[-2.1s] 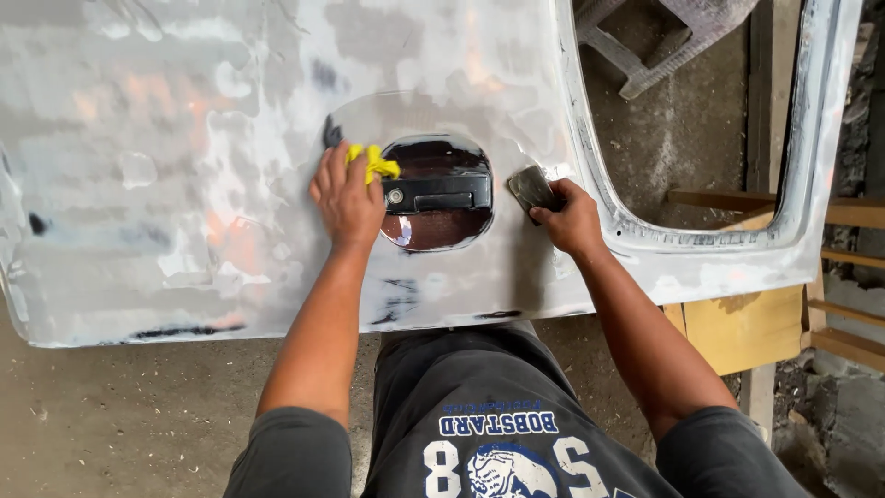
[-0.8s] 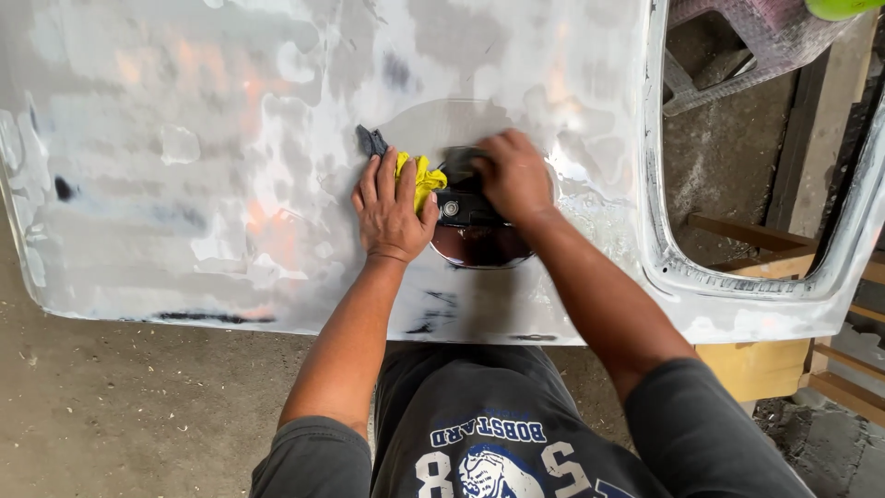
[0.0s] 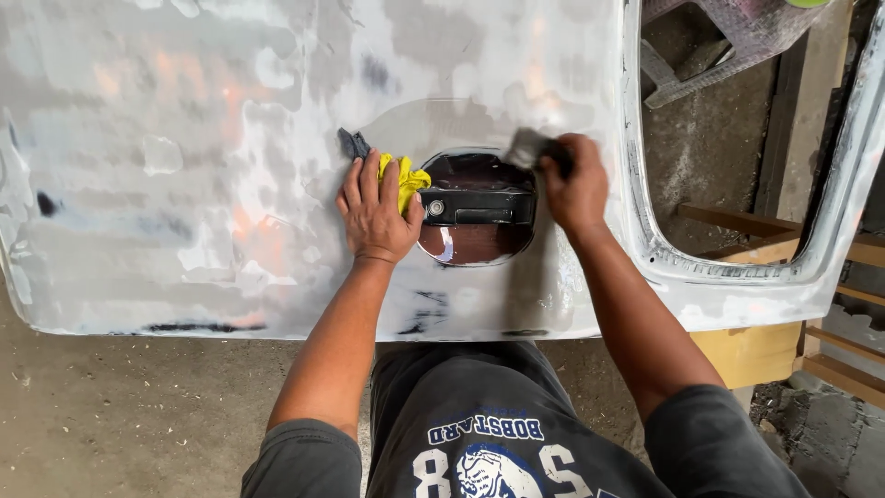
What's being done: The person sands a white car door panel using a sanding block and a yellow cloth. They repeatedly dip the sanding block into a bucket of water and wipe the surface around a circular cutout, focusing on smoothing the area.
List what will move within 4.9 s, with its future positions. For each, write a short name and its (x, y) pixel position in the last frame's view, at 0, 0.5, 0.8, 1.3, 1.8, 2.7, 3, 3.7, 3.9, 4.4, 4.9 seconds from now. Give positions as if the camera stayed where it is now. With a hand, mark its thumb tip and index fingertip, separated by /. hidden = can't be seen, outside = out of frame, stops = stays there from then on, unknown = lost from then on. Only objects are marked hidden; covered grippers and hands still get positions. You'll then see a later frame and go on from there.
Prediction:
yellow and dark gray cloth: (391, 172) (395, 173) (396, 172) (392, 175) (360, 210) (365, 220) (361, 224) (369, 216) (379, 202) (512, 264) (390, 248)
gray sanding block: (535, 151) (455, 139) (539, 109) (572, 112) (497, 76) (426, 117) (397, 229) (435, 214) (427, 259) (585, 241) (559, 250)
left hand: (415, 197)/(395, 161) (417, 196)/(396, 160) (419, 196)/(397, 160) (417, 198)/(396, 164) (375, 231)/(354, 198) (373, 250)/(365, 212) (370, 250)/(360, 212) (387, 242)/(369, 203) (399, 222)/(380, 180) (518, 287)/(523, 248) (402, 265)/(379, 231)
right hand: (545, 159)/(559, 143) (461, 181)/(466, 140) (499, 151)/(541, 109) (532, 143)/(559, 108) (486, 120)/(489, 83) (449, 164)/(419, 145) (425, 261)/(399, 242) (451, 254)/(435, 226) (444, 298)/(427, 272) (569, 256)/(580, 241) (544, 271)/(538, 257)

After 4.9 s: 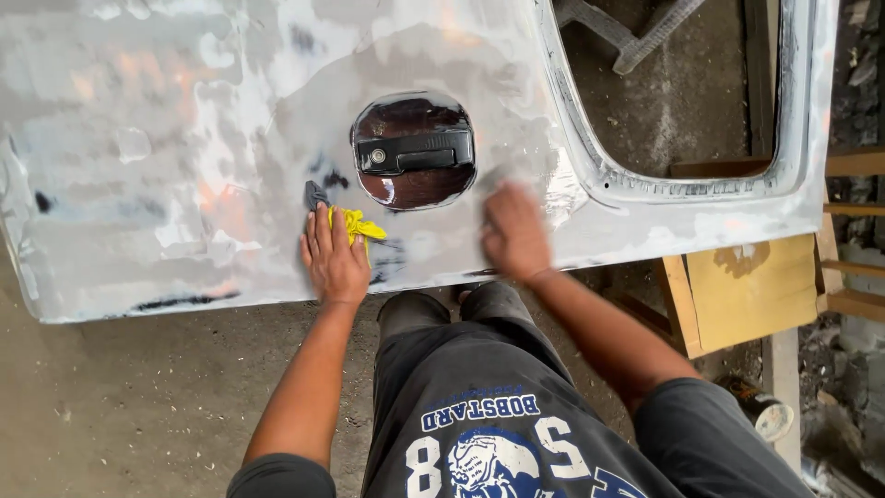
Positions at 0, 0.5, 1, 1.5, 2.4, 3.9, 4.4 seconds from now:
yellow and dark gray cloth: (347, 223) (370, 239) (387, 249) (396, 252) (433, 230) (457, 214) (453, 213)
gray sanding block: (505, 202) (548, 197) (588, 227) (529, 214) (503, 199) (488, 182) (459, 109)
left hand: (361, 239)/(335, 207) (390, 255)/(364, 225) (406, 280)/(390, 236) (407, 291)/(405, 250) (443, 259)/(443, 225) (461, 245)/(462, 213) (458, 241)/(457, 209)
right hand: (495, 225)/(487, 212) (518, 241)/(545, 198) (538, 265)/(566, 225) (492, 258)/(508, 216) (503, 251)/(497, 205) (503, 232)/(486, 197) (467, 164)/(457, 121)

